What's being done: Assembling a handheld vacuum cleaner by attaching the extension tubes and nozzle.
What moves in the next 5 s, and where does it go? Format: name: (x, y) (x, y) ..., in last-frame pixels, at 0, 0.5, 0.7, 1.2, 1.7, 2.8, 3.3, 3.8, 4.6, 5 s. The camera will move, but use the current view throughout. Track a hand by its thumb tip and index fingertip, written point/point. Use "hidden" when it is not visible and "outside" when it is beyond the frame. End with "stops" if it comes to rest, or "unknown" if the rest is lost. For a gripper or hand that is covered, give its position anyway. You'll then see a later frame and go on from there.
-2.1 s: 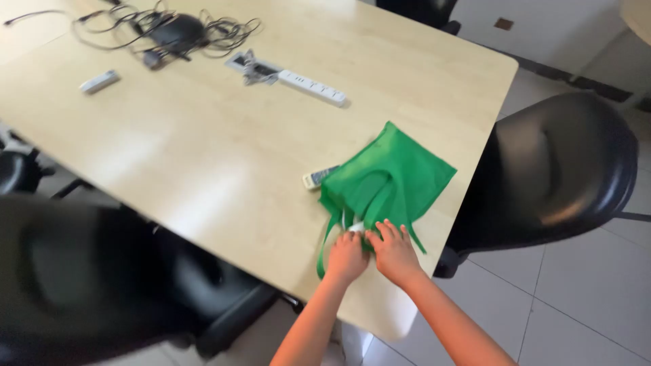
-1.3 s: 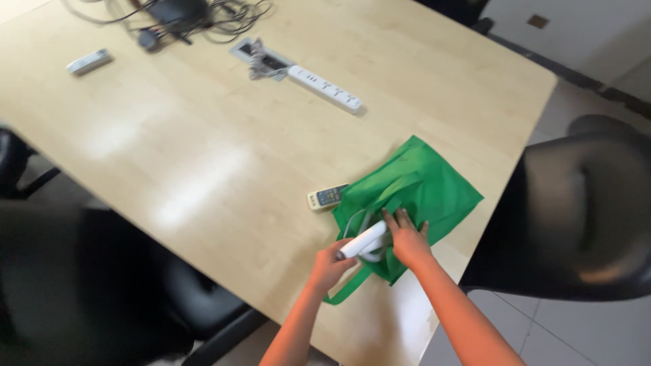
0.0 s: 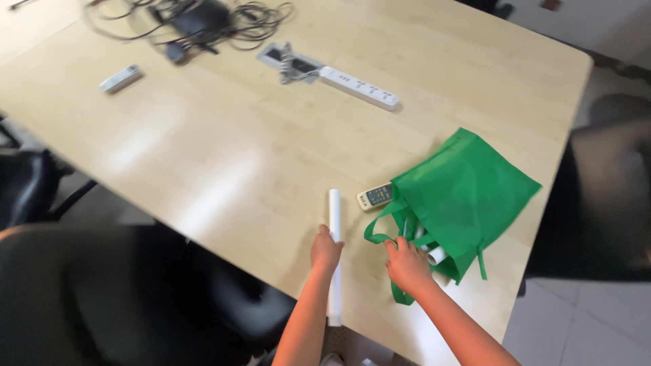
green fabric tote bag: (463, 198) (442, 192) (447, 195) (449, 194) (460, 183) (465, 162) (461, 157) (468, 167) stops
white extension tube: (335, 257) (344, 241) (346, 242) (361, 236) stops
white extension tube: (436, 255) (436, 255) (436, 255) hidden hidden (423, 217) (426, 220) (417, 251) (337, 239) (343, 237)
left hand: (341, 242)/(328, 234) (350, 241)/(351, 229) (351, 242)/(352, 225) (401, 243)/(408, 230) (425, 260)/(428, 250) (414, 226)/(406, 225) (418, 230)/(413, 221) (390, 293)/(381, 283) (344, 271)/(340, 269) (354, 271)/(343, 267)
right hand: (387, 264)/(387, 242) (376, 271)/(370, 245) (374, 272)/(370, 246) (427, 259)/(421, 235) (440, 250)/(428, 231) (447, 244)/(435, 228) (439, 252)/(427, 226) (402, 254)/(401, 249) (348, 270)/(344, 253) (358, 271)/(354, 257)

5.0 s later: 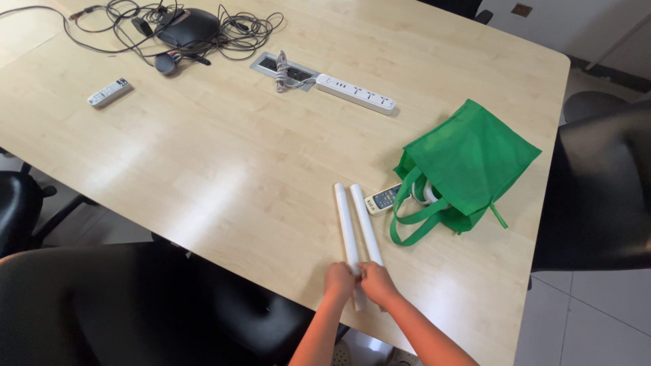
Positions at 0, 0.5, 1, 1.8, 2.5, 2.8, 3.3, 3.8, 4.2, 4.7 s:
green fabric tote bag: (466, 166) (466, 166) (468, 158) (484, 164) (482, 198) (475, 202) (473, 168) (475, 161) (454, 175) (449, 187)
white handheld vacuum body: hidden hidden hidden (422, 213) (420, 249) (415, 265) (411, 209) (413, 234) (416, 248) (417, 279)
left hand: (360, 277)/(349, 275) (368, 264)/(356, 256) (406, 245)/(403, 247) (434, 230)/(420, 226) (441, 271)/(420, 270) (436, 285)/(415, 283) (421, 221)/(412, 230) (396, 236)/(405, 240) (396, 270)/(404, 284) (428, 320)/(409, 320)
right hand: (365, 277)/(359, 263) (390, 259)/(383, 246) (425, 229)/(422, 197) (430, 229)/(417, 200) (420, 231)/(418, 205) (407, 223)/(413, 206) (419, 206)/(422, 189) (414, 199)/(416, 189) (418, 197)/(421, 187) (417, 236)/(425, 223)

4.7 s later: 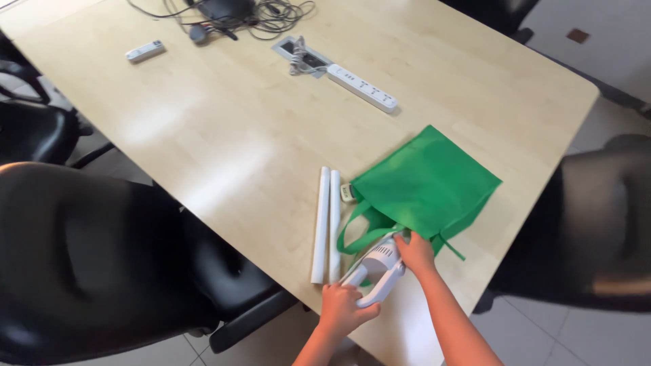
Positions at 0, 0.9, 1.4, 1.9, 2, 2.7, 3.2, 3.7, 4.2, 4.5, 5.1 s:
green fabric tote bag: (425, 190) (432, 181) (439, 169) (436, 164) (434, 164) (435, 160) (444, 152) (428, 163) (434, 162) (437, 156) (443, 153)
white handheld vacuum body: (374, 268) (376, 270) (384, 259) (396, 257) (391, 259) (391, 245) stops
left hand: (376, 309)/(361, 305) (404, 267)/(400, 259) (418, 225)/(407, 204) (423, 240)/(402, 208) (416, 240)/(394, 210) (425, 205)/(423, 207) (435, 157)/(433, 150) (413, 181)/(407, 177) (414, 167)/(406, 164) (391, 167)/(399, 169) (363, 248)/(336, 247)
right hand: (395, 235)/(408, 225) (429, 241)/(418, 228) (435, 222)/(412, 199) (436, 190)/(423, 171) (436, 191)/(422, 170) (439, 191)/(435, 185) (444, 199)/(444, 184) (445, 198)/(437, 186) (451, 200)/(433, 177) (441, 185)/(431, 163) (413, 200)/(397, 176)

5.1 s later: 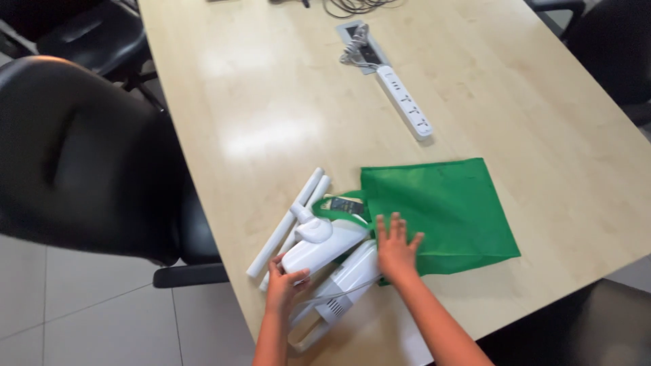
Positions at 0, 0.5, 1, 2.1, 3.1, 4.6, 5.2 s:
green fabric tote bag: (437, 216) (437, 219) (440, 215) (452, 203) (440, 211) (478, 214) (489, 220)
white vacuum floor nozzle: (320, 242) (322, 249) (351, 208) stops
grey vacuum power cord: hidden hidden hidden hidden (345, 227) (410, 225) (406, 226)
left hand: (305, 271)/(286, 255) (315, 276)/(291, 254) (378, 266)/(384, 243) (414, 224)/(410, 213) (330, 236)/(330, 238) (382, 228)/(378, 206) (406, 242)/(402, 238)
right hand: (388, 248)/(382, 216) (343, 265)/(335, 239) (423, 259)/(420, 254) (435, 250)/(433, 230) (413, 239)/(422, 219) (451, 238)/(450, 225) (454, 244)/(456, 231)

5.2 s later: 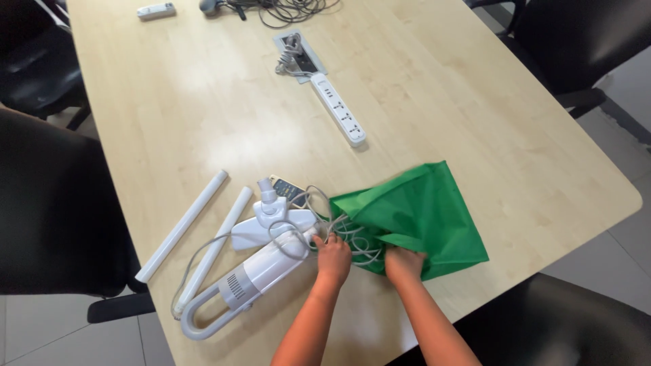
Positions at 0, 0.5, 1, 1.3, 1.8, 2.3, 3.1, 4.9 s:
green fabric tote bag: (415, 221) (419, 218) (418, 226) (426, 224) (432, 223) (435, 227) (482, 214) (482, 214)
white extension tube: (182, 226) (182, 226) (182, 226) (182, 226) (182, 226) (182, 226) hidden (142, 175)
grey vacuum power cord: (338, 234) (325, 229) (310, 218) (300, 215) (319, 216) (319, 198) stops
left hand: (344, 250)/(341, 246) (322, 244)/(322, 240) (308, 222)/(306, 222) (298, 220)/(302, 222) (322, 233)/(302, 219) (310, 255)/(316, 239) (298, 262)/(296, 245) (198, 188)/(201, 184)
right hand: (393, 247)/(394, 232) (406, 256)/(412, 244) (362, 262)/(364, 247) (383, 273)/(378, 257) (343, 272)/(346, 262) (339, 260)/(338, 252) (305, 258)/(308, 255) (184, 215)/(191, 207)

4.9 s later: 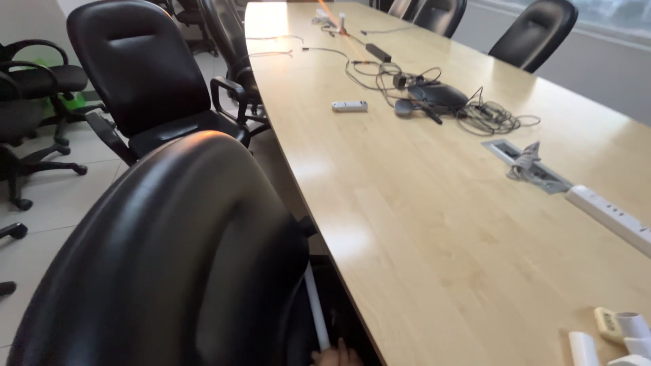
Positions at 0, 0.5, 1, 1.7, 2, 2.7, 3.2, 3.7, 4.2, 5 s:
white extension tube: (317, 310) (317, 351) outside hidden hidden outside outside outside hidden hidden
left hand: (350, 327)/(351, 320) outside outside outside outside outside outside outside outside outside
right hand: (319, 361)/(328, 350) outside outside outside outside outside outside outside outside outside

